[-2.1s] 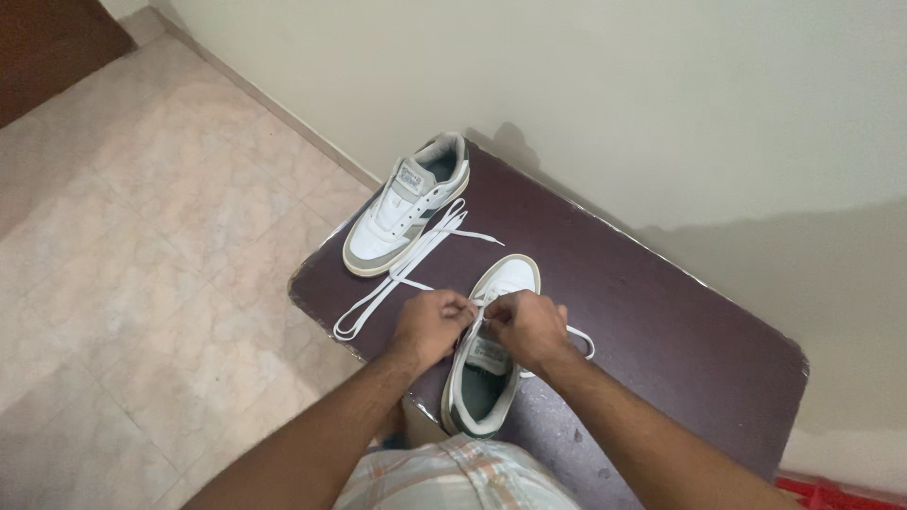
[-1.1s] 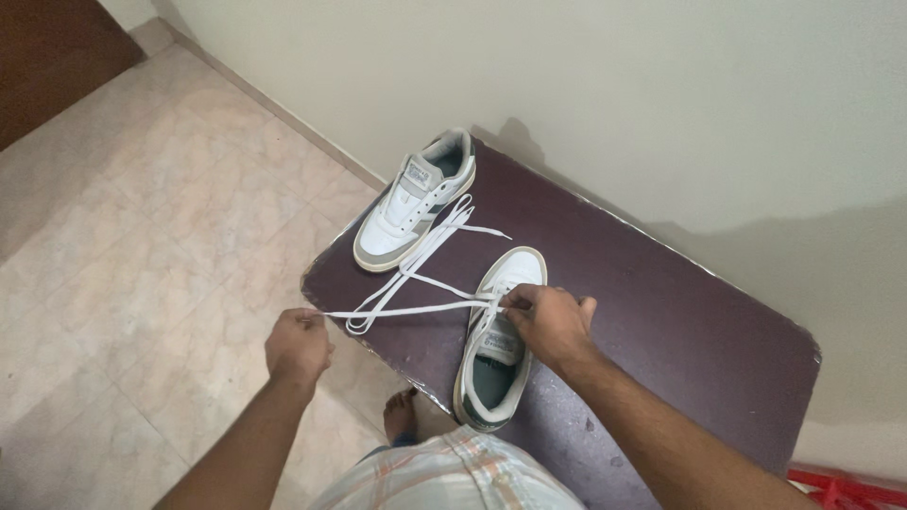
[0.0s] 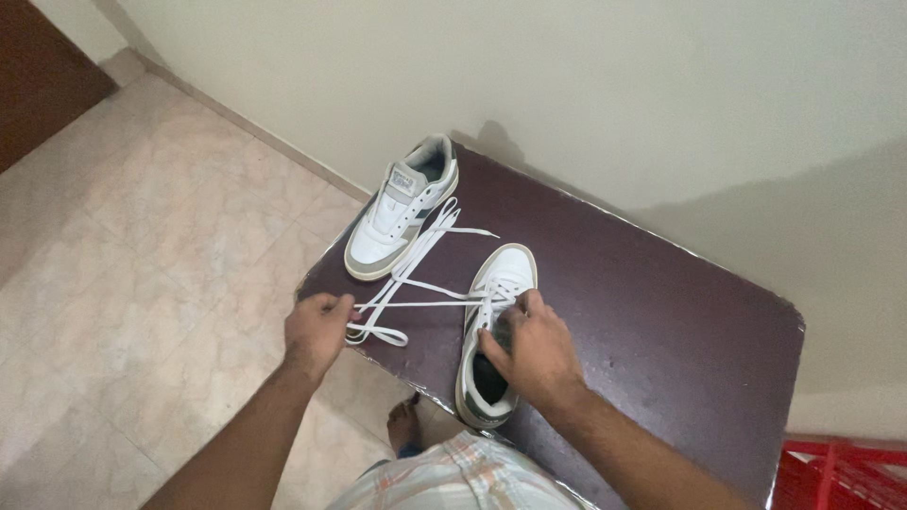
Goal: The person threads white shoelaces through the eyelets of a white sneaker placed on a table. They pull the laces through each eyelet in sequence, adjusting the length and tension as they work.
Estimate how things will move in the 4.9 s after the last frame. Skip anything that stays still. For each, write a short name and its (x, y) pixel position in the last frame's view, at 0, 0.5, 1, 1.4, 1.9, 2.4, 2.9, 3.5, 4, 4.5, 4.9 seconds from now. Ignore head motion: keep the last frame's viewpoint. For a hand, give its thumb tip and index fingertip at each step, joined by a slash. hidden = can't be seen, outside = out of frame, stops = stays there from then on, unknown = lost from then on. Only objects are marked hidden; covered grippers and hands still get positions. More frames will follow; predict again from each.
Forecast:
white shoelace: (475, 299) (479, 298) (492, 292) (492, 294) (497, 291) (492, 294) (477, 271) (511, 280) (471, 283) (474, 287) (504, 295)
left hand: (353, 299)/(354, 314) (420, 295)/(415, 288) (477, 282)/(469, 293) (483, 295)/(472, 305) (488, 288)/(459, 264) (475, 287)/(470, 302) (471, 253)/(448, 282) (363, 186)/(372, 218) (171, 102)/(186, 99) (283, 84)/(296, 96) (504, 275)/(501, 270)
right hand: (481, 338)/(506, 323) (485, 343)/(509, 327) (499, 348)/(502, 324) (497, 347)/(500, 322) (497, 348)/(501, 322) (498, 349)/(501, 324) (463, 291)/(473, 262) (580, 263)/(561, 264) (495, 313)/(527, 267) (510, 336)/(525, 308) (521, 330)/(530, 301)

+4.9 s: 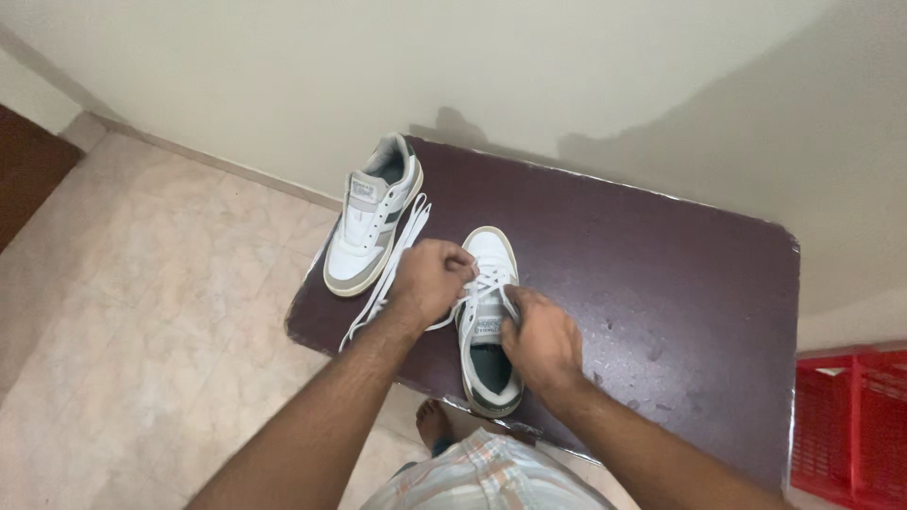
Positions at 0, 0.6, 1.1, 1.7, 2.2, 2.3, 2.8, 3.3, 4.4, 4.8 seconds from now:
white shoelace: (480, 288) (500, 293) (507, 303) (508, 296) (505, 293) (505, 295) (503, 298) (515, 290) (508, 290) (506, 288)
left hand: (476, 268)/(472, 263) (505, 305)/(504, 295) (507, 316)/(508, 310) (506, 304)/(506, 301) (506, 301)/(505, 303) (507, 301)/(503, 303) (506, 304)/(502, 299) (500, 301)/(499, 301) (492, 334)/(451, 267) (481, 332)/(447, 311)
right hand: (506, 319)/(509, 287) (527, 307)/(524, 297) (534, 310)/(522, 303) (535, 308)/(524, 301) (521, 307)/(517, 298) (524, 297)/(517, 298) (536, 282)/(533, 288) (596, 274)/(599, 258) (538, 300)/(529, 285) (562, 286)/(567, 287)

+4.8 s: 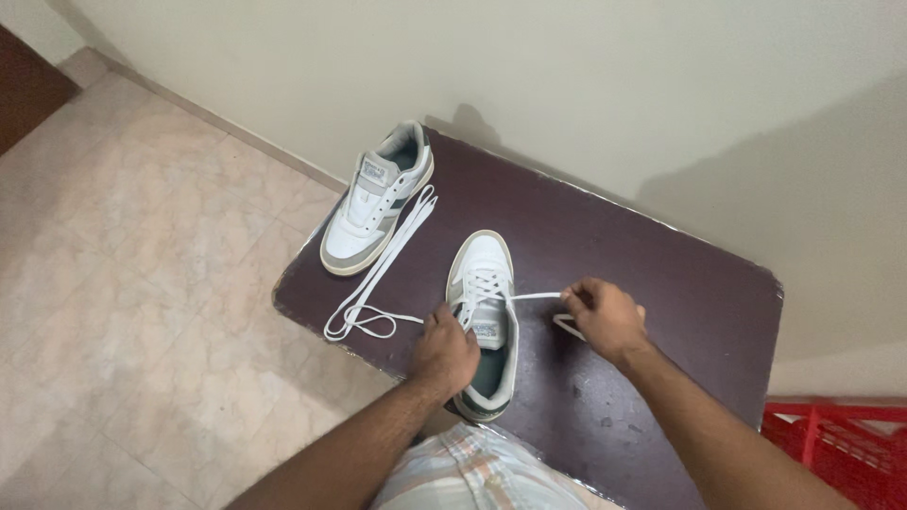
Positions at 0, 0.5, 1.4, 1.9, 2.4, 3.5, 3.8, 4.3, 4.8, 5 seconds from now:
white sneaker: (483, 326) (493, 327) (489, 327) (488, 321) (493, 321) (481, 304) (484, 301) stops
left hand: (473, 334)/(442, 308) (483, 332)/(449, 303) (490, 340)/(453, 323) (466, 338)/(460, 295) (483, 324)/(489, 293) (467, 303)/(483, 265) (469, 299)/(484, 264) (470, 295)/(479, 265) (469, 292)/(477, 258) (472, 295)/(473, 257)
right hand: (559, 299)/(564, 302) (654, 320)/(654, 339) (579, 333)/(586, 328) (507, 339)/(523, 285) (525, 318)/(520, 300) (517, 286)/(514, 314) (518, 298)/(518, 315) (588, 328)/(584, 345) (660, 381)/(659, 383) (634, 392)/(638, 390)

